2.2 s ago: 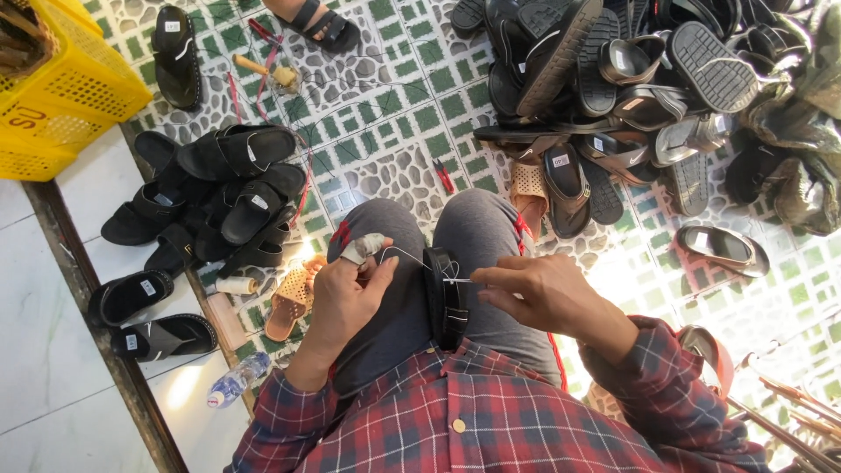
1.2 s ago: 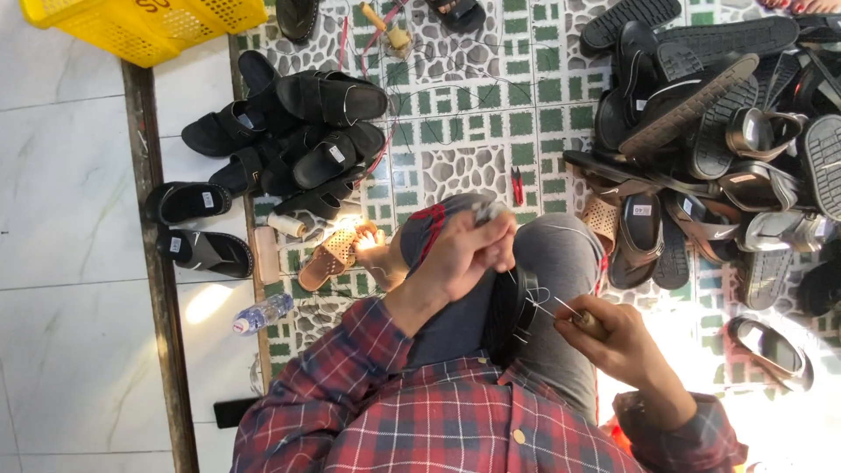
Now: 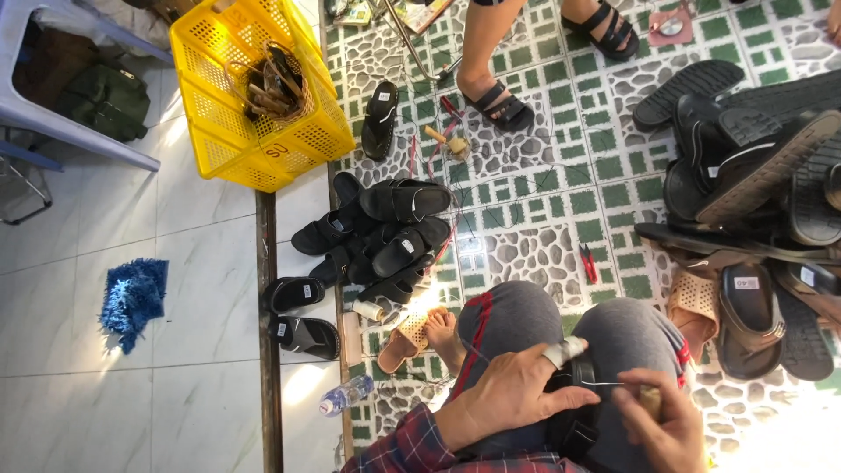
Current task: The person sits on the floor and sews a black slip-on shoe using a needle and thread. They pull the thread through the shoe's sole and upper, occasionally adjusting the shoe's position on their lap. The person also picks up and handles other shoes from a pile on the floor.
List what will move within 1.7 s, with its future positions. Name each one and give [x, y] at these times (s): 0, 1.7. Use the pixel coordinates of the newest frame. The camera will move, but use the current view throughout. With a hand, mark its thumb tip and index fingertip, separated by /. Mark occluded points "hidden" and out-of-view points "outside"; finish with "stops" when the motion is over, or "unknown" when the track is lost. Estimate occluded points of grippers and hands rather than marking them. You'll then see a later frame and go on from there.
black sandal with partly stitched sole: [573, 407] [600, 424]
wooden-handled sewing awl: [644, 393] outside
white sewing thread: [576, 373] [625, 463]
left hand: [590, 400]/[583, 340] [548, 446]/[560, 397]
right hand: [617, 395]/[621, 379] outside

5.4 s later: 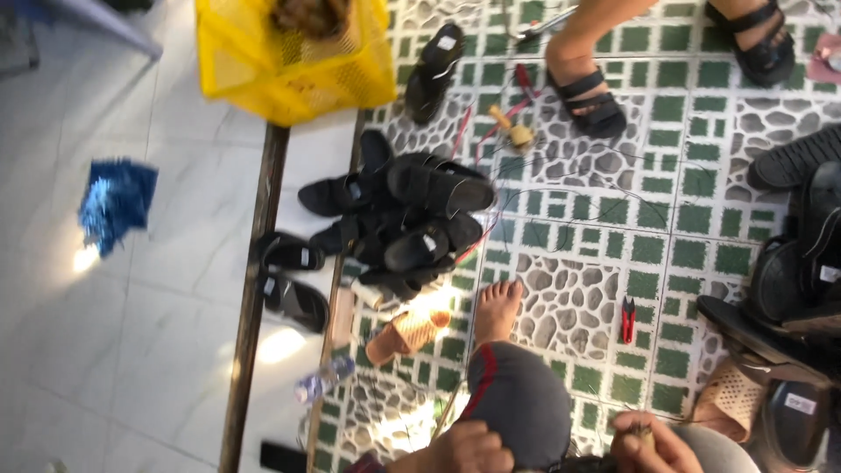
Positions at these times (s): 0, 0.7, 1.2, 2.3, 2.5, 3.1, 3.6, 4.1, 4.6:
black sandal with partly stitched sole: [585, 465] outside outside outside outside outside stops
wooden-handled sewing awl: [640, 439] [658, 450] outside outside outside outside outside outside [611, 463]
black flip-flop with white swoosh: [434, 72] [434, 72] [434, 72] [434, 72] [434, 72] [580, 175] [603, 217] [514, 263] [472, 302]
left hand: [504, 471]/[510, 472] outside outside outside outside/[507, 448] [576, 214]/[574, 209] [642, 214]/[648, 207] [575, 396]/[586, 389] outside
right hand: [628, 440]/[614, 426] [652, 430]/[634, 410] [665, 457]/[667, 423] outside outside [697, 413]/[696, 413] [719, 376]/[741, 374] [720, 422]/[706, 397] [588, 448]/[595, 410]

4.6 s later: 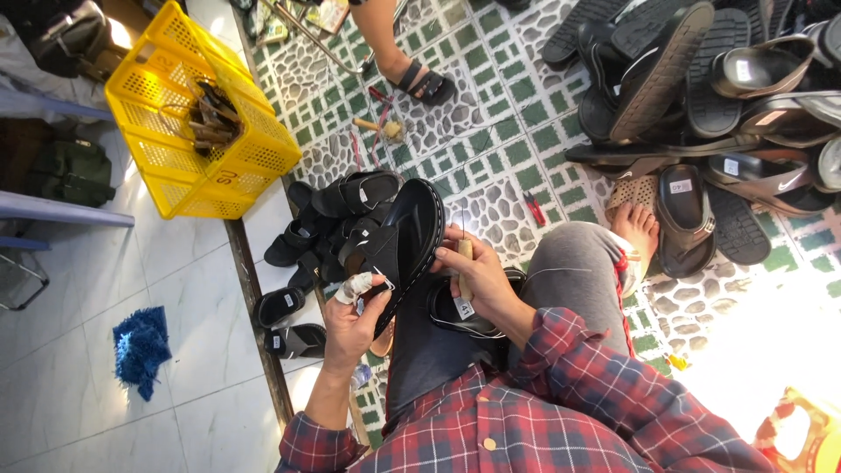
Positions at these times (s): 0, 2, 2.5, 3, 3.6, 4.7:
wooden-handled sewing awl: [464, 258] hidden hidden hidden hidden [469, 202]
black flip-flop with white swoosh: [401, 250] [522, 254] [528, 245] [534, 237] [447, 266] [425, 261]
black flip-flop with grey swoosh strap: [296, 342] [296, 342] [298, 340] [269, 311] [309, 186] [312, 136]
left hand: [389, 291]/[383, 278] [339, 311]/[343, 306] [312, 348]/[303, 348] [265, 320]/[267, 325] [292, 193]/[290, 188] [298, 136]/[299, 128]
right hand: [439, 253]/[439, 233] [527, 209]/[528, 205] unknown

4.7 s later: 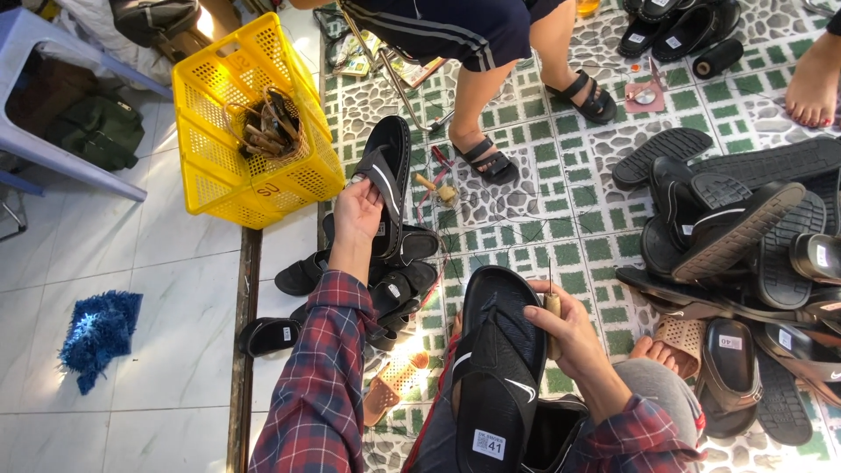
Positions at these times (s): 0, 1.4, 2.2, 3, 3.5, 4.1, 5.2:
wooden-handled sewing awl: [552, 313] [552, 315] [551, 315] [562, 291] [596, 305] [590, 312] [557, 326]
black flip-flop with white swoosh: [499, 368] [493, 368] [491, 365] [484, 354] [503, 280] [514, 276] [488, 302]
black flip-flop with grey swoosh strap: [384, 184] [374, 218] [388, 223] [396, 247] [337, 329] [261, 349] [299, 415]
left hand: [369, 179]/[371, 171] [352, 222]/[354, 212] [369, 237]/[369, 232] [372, 263]/[369, 251] [306, 318]/[302, 307] [224, 373]/[214, 368] [417, 361]/[419, 348]
right hand: [518, 314]/[518, 288] [517, 315]/[517, 291] [513, 311]/[513, 287] [536, 299]/[542, 280] [578, 278]/[600, 271] [571, 284]/[592, 280] [550, 279]/[549, 277]

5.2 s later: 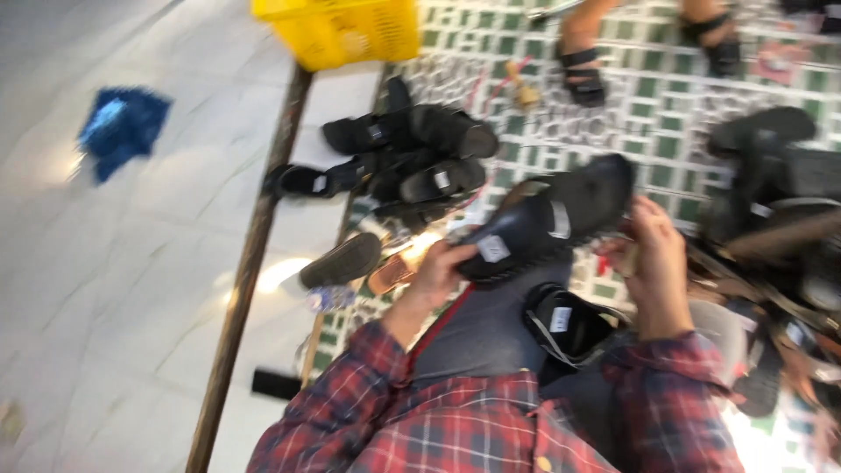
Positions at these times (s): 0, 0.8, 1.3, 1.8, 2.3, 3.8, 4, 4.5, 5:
black sandal with partly stitched sole: [573, 325] [573, 325] [573, 325] [573, 325] [573, 325] [573, 325] [573, 325] [559, 322] [551, 322]
wooden-handled sewing awl: [627, 252] [650, 242] [613, 236] [600, 237] [589, 237] [581, 232] [585, 246] [595, 281] [605, 319]
black flip-flop with white swoosh: [545, 217] [496, 167] [474, 157] [459, 53] stops
black flip-flop with grey swoosh strap: [340, 260] [340, 260] [340, 260] [340, 260] [333, 261] [307, 220] stops
left hand: [481, 242]/[482, 232] [446, 207]/[445, 203] [443, 159]/[440, 163] [338, 159]/[337, 156] [341, 237]/[334, 232] [416, 271]/[418, 249] [482, 256]/[485, 244] [527, 337]/[544, 278] [524, 347]/[548, 291]
right hand: [643, 206]/[639, 204] [638, 215]/[635, 201] [594, 227]/[598, 216] [566, 224]/[564, 224] [574, 246]/[568, 235] [566, 241]/[565, 229] [600, 237]/[607, 222] [590, 335]/[607, 304] [591, 338]/[609, 309]

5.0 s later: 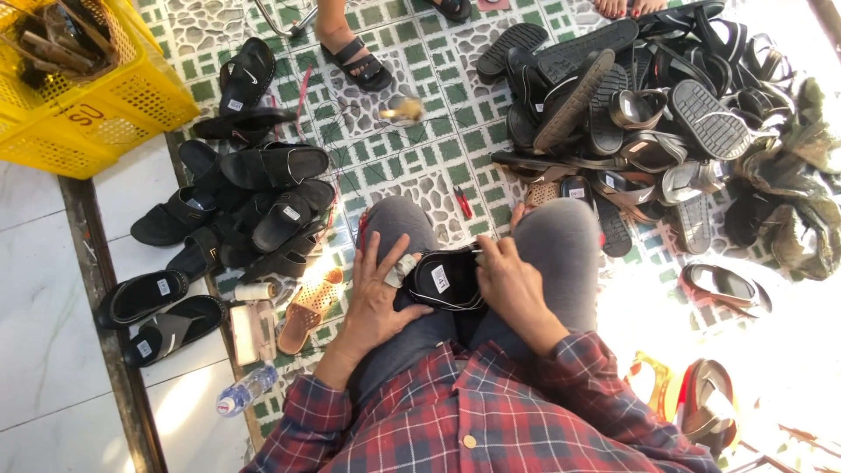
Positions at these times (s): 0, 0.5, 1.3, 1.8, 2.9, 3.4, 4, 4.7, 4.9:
black sandal with partly stitched sole: [447, 279] [458, 291] [451, 276] [450, 282] [463, 286] [466, 278] stops
wooden-handled sewing awl: [481, 250] [494, 254] [473, 304] [473, 303] [473, 293] [484, 297] [493, 296] [507, 328] [503, 311]
white sewing thread: [447, 302] [447, 302] [447, 302] [447, 302] hidden [453, 308] [463, 301] [436, 285] [439, 283]
left hand: [433, 313]/[422, 255] [445, 329]/[421, 283] [466, 318]/[449, 262] [469, 313]/[447, 257] [472, 308]/[458, 260] [428, 316]/[436, 315] [451, 304]/[449, 291] [414, 265]/[390, 280] [413, 266]/[395, 278]
right hand: [480, 271]/[478, 240] [492, 262]/[499, 258] [479, 321]/[462, 290] [482, 315]/[459, 288] [479, 300]/[458, 287] [485, 305]/[464, 298] [504, 305]/[478, 294] [509, 343]/[488, 316] [506, 331]/[492, 303]

